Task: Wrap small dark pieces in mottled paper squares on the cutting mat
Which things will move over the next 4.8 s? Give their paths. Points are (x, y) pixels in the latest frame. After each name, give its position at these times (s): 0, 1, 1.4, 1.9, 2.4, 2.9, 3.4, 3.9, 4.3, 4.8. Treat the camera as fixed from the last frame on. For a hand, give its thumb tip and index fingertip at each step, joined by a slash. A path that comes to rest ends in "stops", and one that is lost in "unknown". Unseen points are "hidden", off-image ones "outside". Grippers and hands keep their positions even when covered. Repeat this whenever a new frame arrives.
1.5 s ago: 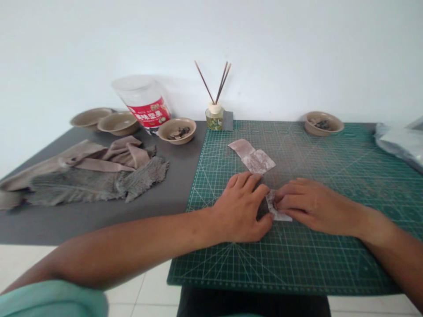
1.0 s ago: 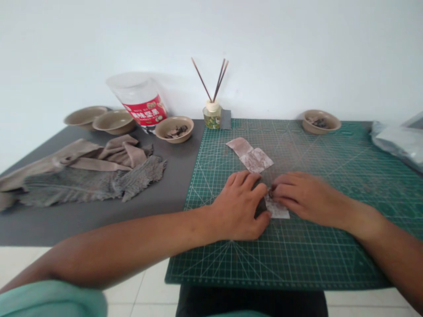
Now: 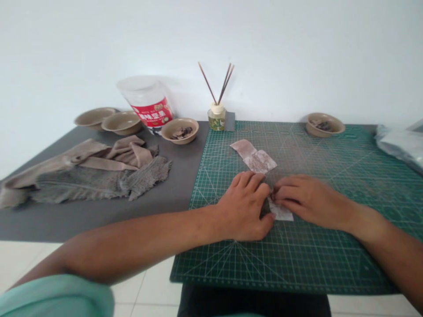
small mottled paper square: (281, 210) (281, 209) (281, 206) (278, 206) (281, 207) (278, 207) (281, 206) (272, 199) (299, 182) (326, 163)
larger mottled paper square: (260, 162) (260, 162) (260, 162) (260, 162) (260, 162) (260, 162) (260, 162) (262, 161) (288, 189) (291, 195)
small dark piece: (273, 193) (273, 194) (280, 192) (279, 191) (277, 190) (278, 189) (279, 188) (286, 187) (293, 186) (301, 185)
left hand: (273, 217)/(267, 198) (273, 217)/(266, 199) (273, 216)/(267, 198) (273, 217)/(267, 199) (272, 216)/(267, 198) (273, 217)/(267, 199) (273, 216)/(268, 199) (270, 201)/(267, 177) (281, 224)/(288, 206) (281, 209)/(281, 184)
right hand: (283, 201)/(281, 207) (282, 203)/(280, 209) (284, 204)/(284, 209) (285, 213)/(284, 218) (284, 202)/(284, 207) (283, 213)/(283, 218) (282, 201)/(283, 206) (281, 225)/(272, 224) (314, 166)/(309, 165) (289, 188)/(284, 188)

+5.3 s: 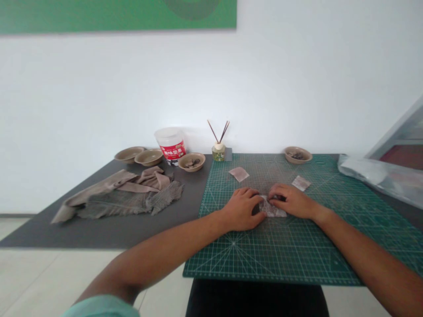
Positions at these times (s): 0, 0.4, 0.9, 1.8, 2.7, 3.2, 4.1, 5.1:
gray paper square: (229, 154) (229, 154) (231, 154) (248, 192) (247, 187) stops
left hand: (265, 215)/(265, 201) (233, 162)/(232, 158) (229, 159)/(230, 157) (251, 188)/(248, 188) (264, 215)/(263, 205) (262, 216)/(263, 206) (262, 217)/(265, 207) (260, 217)/(265, 181)
right hand: (271, 202)/(268, 202) (271, 202)/(269, 201) (270, 201)/(267, 202) (270, 201)/(267, 200) (271, 212)/(269, 214) (272, 208)/(271, 212) (271, 215)/(271, 219) (274, 213)/(275, 218)

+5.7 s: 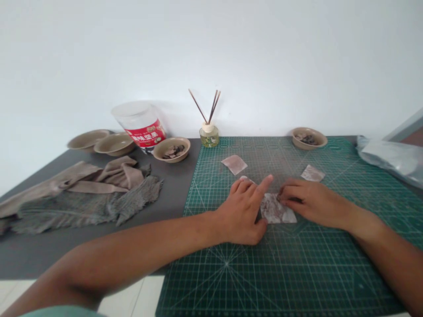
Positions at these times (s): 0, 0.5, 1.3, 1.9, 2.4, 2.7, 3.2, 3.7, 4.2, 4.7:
larger mottled paper square: (278, 209) (273, 211) (272, 208) (270, 211) (270, 218) (269, 212) (276, 214) (277, 211) (270, 212) (276, 213)
right hand: (282, 206)/(279, 211) (281, 215)/(280, 222) (277, 218)/(278, 225) (273, 217)/(274, 224) (274, 213)/(270, 218) (277, 217)/(279, 224) (277, 205)/(275, 211) (280, 207)/(282, 214) (280, 217)/(279, 224) (274, 203)/(272, 208)

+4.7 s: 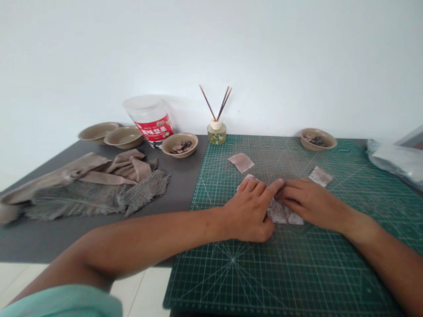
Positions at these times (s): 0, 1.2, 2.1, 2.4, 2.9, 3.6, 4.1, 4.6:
small dark piece: hidden hidden hidden hidden (280, 174) (277, 182) (274, 183) (270, 183)
left hand: (270, 221)/(281, 184) (249, 169)/(253, 163) (256, 170)/(258, 164) (257, 171)/(258, 164) (257, 171)/(264, 167) (272, 189)/(278, 176) (271, 192)/(276, 176) (271, 191)/(271, 179)
right hand: (282, 203)/(279, 208) (248, 206)/(242, 203) (248, 233)/(238, 233) (247, 236)/(243, 241) (286, 175)/(288, 174) (285, 178)/(278, 174) (281, 175)/(274, 183) (277, 182)/(268, 185)

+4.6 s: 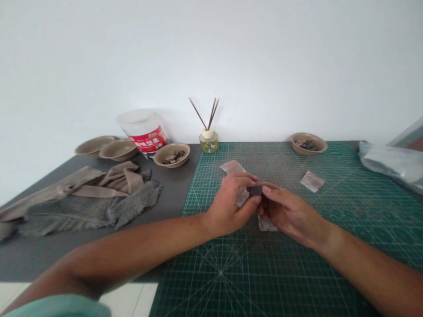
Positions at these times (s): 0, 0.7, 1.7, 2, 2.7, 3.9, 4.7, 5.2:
small dark piece: (256, 190) (255, 194) (263, 194) (263, 196) (259, 195) (260, 197) (258, 202) (259, 203)
left hand: (257, 199)/(255, 187) (257, 203)/(256, 192) (256, 204)/(265, 200) (257, 203)/(266, 198) (258, 203)/(261, 189) (259, 206)/(263, 193) (257, 205)/(257, 203) (253, 196)/(256, 200)
right hand: (261, 190)/(254, 193) (261, 193)/(253, 195) (266, 191)/(257, 195) (267, 191)/(259, 197) (266, 190)/(258, 194) (267, 196)/(259, 199) (262, 201)/(251, 197) (262, 196)/(259, 205)

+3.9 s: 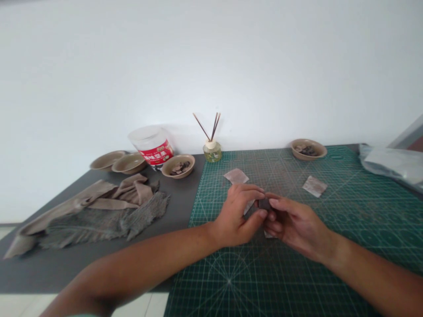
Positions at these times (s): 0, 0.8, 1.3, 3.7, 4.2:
larger mottled paper square: (270, 233) (270, 233) (270, 233) (278, 210) (278, 218)
left hand: (263, 213)/(266, 200) (261, 212)/(261, 209) (257, 203)/(261, 207) (270, 225)/(269, 212) (268, 223)/(266, 211)

